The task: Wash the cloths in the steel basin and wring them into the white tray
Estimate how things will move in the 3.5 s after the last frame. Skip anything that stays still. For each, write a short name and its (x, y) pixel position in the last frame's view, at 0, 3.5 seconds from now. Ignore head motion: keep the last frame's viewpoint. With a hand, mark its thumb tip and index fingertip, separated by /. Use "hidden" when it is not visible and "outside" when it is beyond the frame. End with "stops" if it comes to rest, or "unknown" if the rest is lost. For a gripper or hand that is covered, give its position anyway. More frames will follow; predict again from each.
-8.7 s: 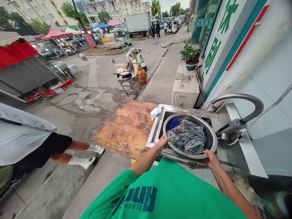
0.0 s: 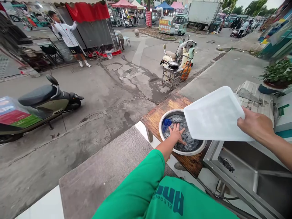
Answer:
bundle of grey and blue cloths: (181, 134) (183, 127)
white plastic tray: (217, 117) (198, 105)
left hand: (186, 146)/(184, 128) (181, 125)/(178, 119)

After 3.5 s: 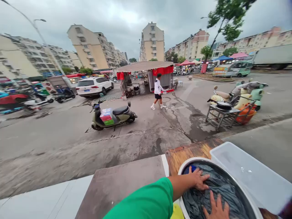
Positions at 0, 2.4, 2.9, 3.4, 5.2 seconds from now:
bundle of grey and blue cloths: (215, 195) (210, 206) (208, 207) (206, 210) (205, 212)
left hand: (211, 189)/(209, 176) (214, 184)/(209, 187) (210, 197)/(214, 188) unknown

